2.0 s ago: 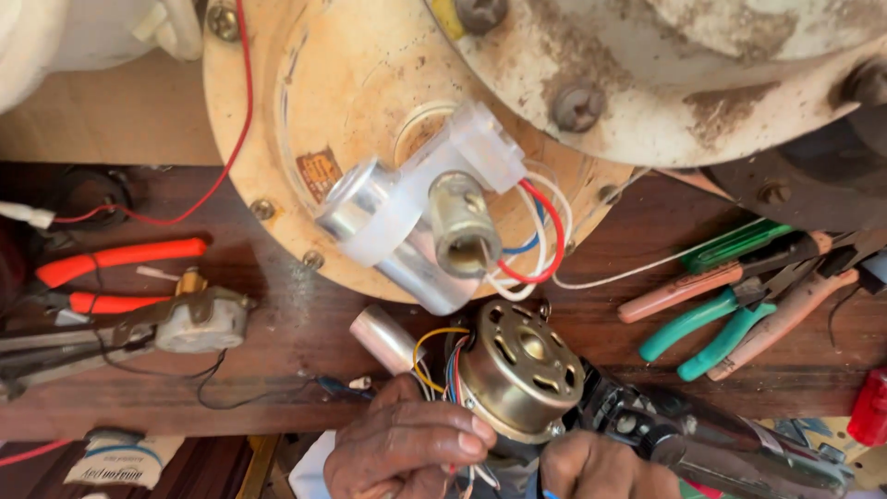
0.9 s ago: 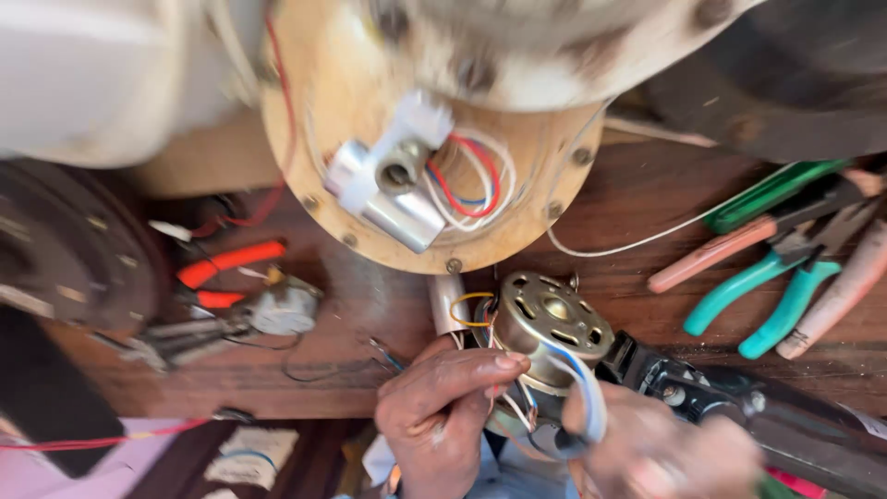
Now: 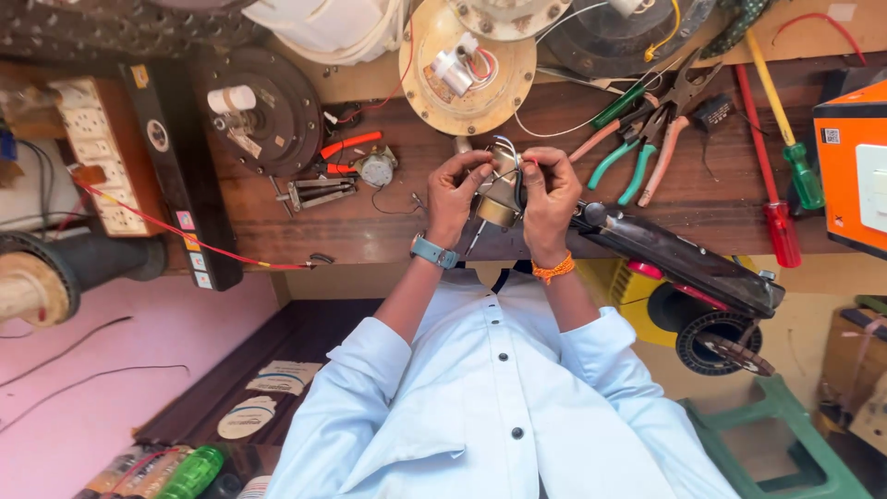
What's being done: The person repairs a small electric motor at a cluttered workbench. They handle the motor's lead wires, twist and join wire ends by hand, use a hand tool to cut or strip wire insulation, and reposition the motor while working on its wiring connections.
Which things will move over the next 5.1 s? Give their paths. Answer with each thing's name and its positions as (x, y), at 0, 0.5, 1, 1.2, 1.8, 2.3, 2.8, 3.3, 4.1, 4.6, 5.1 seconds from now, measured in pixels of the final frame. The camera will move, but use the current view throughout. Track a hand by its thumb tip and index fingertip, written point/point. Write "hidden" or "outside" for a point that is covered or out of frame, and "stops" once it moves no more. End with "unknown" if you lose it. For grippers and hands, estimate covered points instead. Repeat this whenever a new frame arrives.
small brass-coloured motor with lead wires: (500, 194) (499, 190) (512, 182) (514, 197) (512, 199) (506, 185) (503, 182) (531, 166) (530, 153) stops
left hand: (487, 169)/(488, 158) (482, 168)/(481, 157) (479, 212)/(485, 195) (479, 209)/(488, 191) (487, 201)/(484, 190) (486, 185)/(485, 171) (463, 182)/(466, 173) (501, 148)/(498, 141) (503, 133)/(495, 135) (496, 119)/(482, 110) (514, 126)/(509, 119)
right hand: (528, 163)/(526, 159) (527, 155)/(524, 154) (556, 213)/(548, 232) (576, 256)/(566, 278) (544, 278)/(551, 283) (542, 192)/(549, 201) (533, 152)/(538, 148) (537, 118)/(541, 113) (548, 124)/(548, 78) (521, 121)/(531, 44) (520, 136)/(506, 81)

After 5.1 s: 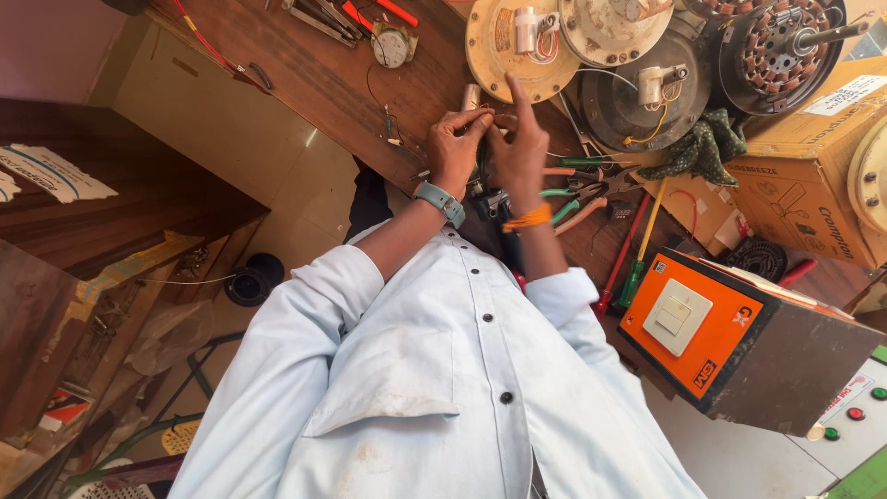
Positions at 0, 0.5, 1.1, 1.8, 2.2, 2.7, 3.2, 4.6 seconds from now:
small brass-coloured motor with lead wires: (486, 147) (499, 143) (498, 144) (504, 149) stops
left hand: (490, 117)/(491, 109) (506, 128)/(504, 120) (493, 113)/(489, 104) (515, 112)/(513, 109) (517, 113)/(516, 112) (522, 109)/(522, 110) (529, 113)/(525, 114) (528, 115)/(530, 112)
right hand: (491, 127)/(516, 78) (485, 95)/(478, 83) (512, 110)/(512, 107) (528, 114)/(530, 107) (528, 119)/(533, 111) (531, 113)/(537, 112) (534, 109)/(537, 115) (553, 112)/(551, 102)

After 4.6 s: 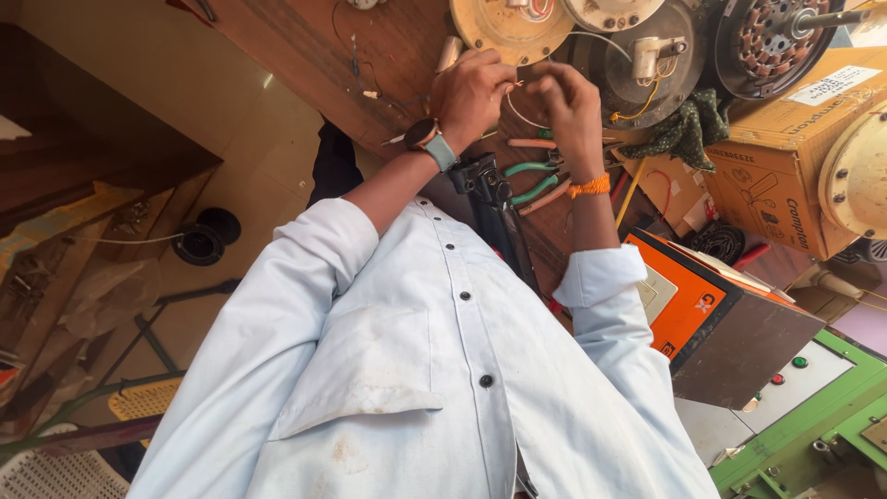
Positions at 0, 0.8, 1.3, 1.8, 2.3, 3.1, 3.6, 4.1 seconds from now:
small brass-coloured motor with lead wires: (485, 122) (489, 122) (488, 123) (485, 129) (486, 132) (487, 140) (487, 143) (474, 150)
left hand: (512, 84)/(514, 80) (500, 87)/(505, 76) (501, 89)/(504, 80) (503, 91)/(505, 84) (501, 97)/(502, 91) (504, 99)/(507, 90) (503, 105)/(503, 101) (497, 106)/(499, 95)
right hand: (538, 83)/(536, 71) (530, 76)/(514, 87) (511, 95)/(520, 86) (512, 98)/(524, 85) (526, 91)/(517, 83) (512, 108)/(519, 91) (529, 95)/(520, 106) (511, 108)/(515, 105)

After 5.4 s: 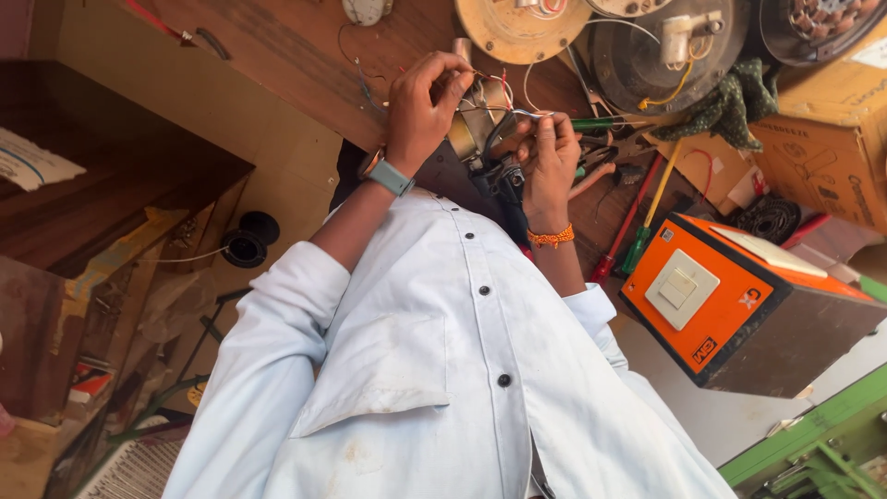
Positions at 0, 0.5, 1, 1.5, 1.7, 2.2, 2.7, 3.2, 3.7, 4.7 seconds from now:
small brass-coloured motor with lead wires: (480, 118) (500, 129) (499, 135) (499, 135) (487, 136) (510, 169) (495, 155) (483, 143) (473, 133) (493, 136)
green patterned cloth: (728, 105) (728, 105) (725, 116) (321, 94) (347, 108) (486, 123) (523, 119) (493, 121) (495, 98) (587, 281)
pink-handled pliers: (603, 155) (603, 155) (603, 155) (603, 155) (603, 155) (603, 155) (603, 155) (603, 155) (608, 144) (628, 250)
left hand: (471, 77)/(466, 75) (500, 116)/(504, 108) (490, 124)/(505, 113) (224, 37)/(272, 55) (268, 61)/(317, 63) (459, 122)/(469, 99) (498, 123)/(520, 103) (472, 104)/(496, 88) (495, 84)/(512, 61) (570, 294)/(605, 253)
right hand: (546, 119)/(537, 123) (594, 144)/(579, 147) (725, 114)/(725, 114) (557, 93)/(539, 82) (534, 77)/(531, 65) (523, 127)/(524, 123) (543, 103)/(536, 101) (556, 170)/(612, 161) (604, 165)/(643, 135) (593, 237)/(596, 211)

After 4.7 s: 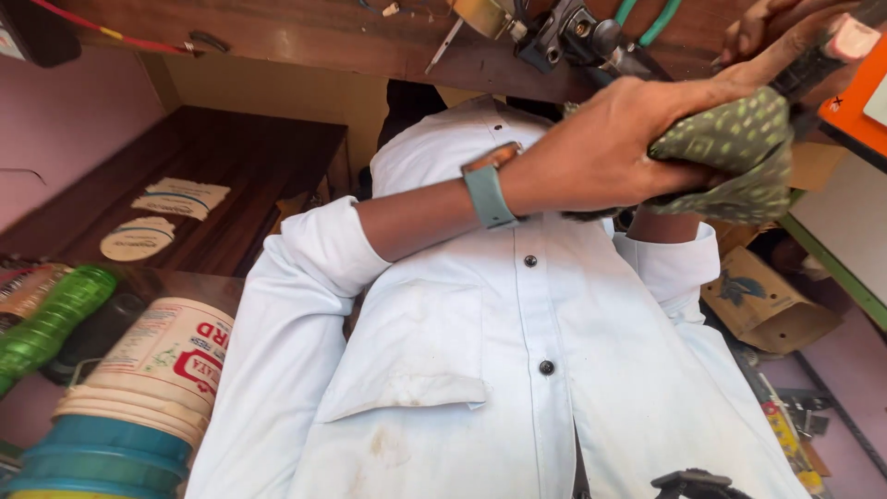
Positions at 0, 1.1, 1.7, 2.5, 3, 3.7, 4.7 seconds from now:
green patterned cloth: (721, 155) outside outside outside outside stops
pink-handled pliers: (818, 58) outside outside outside outside outside outside
left hand: (709, 167)/(762, 86) outside outside outside outside outside outside
right hand: (753, 52)/(757, 2) outside outside outside outside (657, 3)/outside (626, 12)/outside

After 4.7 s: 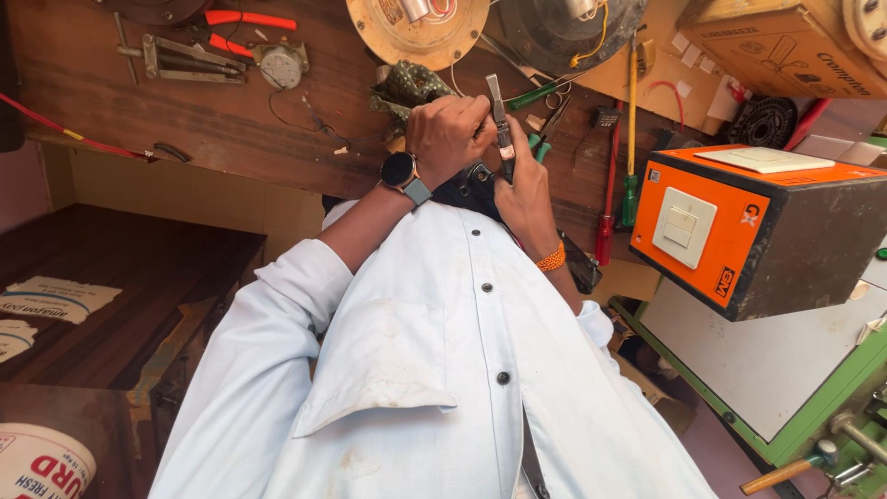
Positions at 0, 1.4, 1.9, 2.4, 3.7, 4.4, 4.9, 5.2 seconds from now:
small brass-coloured motor with lead wires: (420, 145) (420, 145) (420, 145) (420, 145) (420, 127) stops
green patterned cloth: (409, 90) (277, 154) (460, 136) (714, 111) (661, 75) stops
pink-handled pliers: (502, 128) (585, 133) (590, 129) stops
left hand: (489, 113)/(474, 123) (197, 200)/(180, 188) unknown
right hand: (506, 177)/(513, 112) (595, 117)/(591, 108) (609, 110)/(601, 103) (581, 103)/(619, 7) (518, 90)/(506, 79) (455, 112)/(457, 102) (452, 140)/(451, 129) (447, 155)/(449, 147)

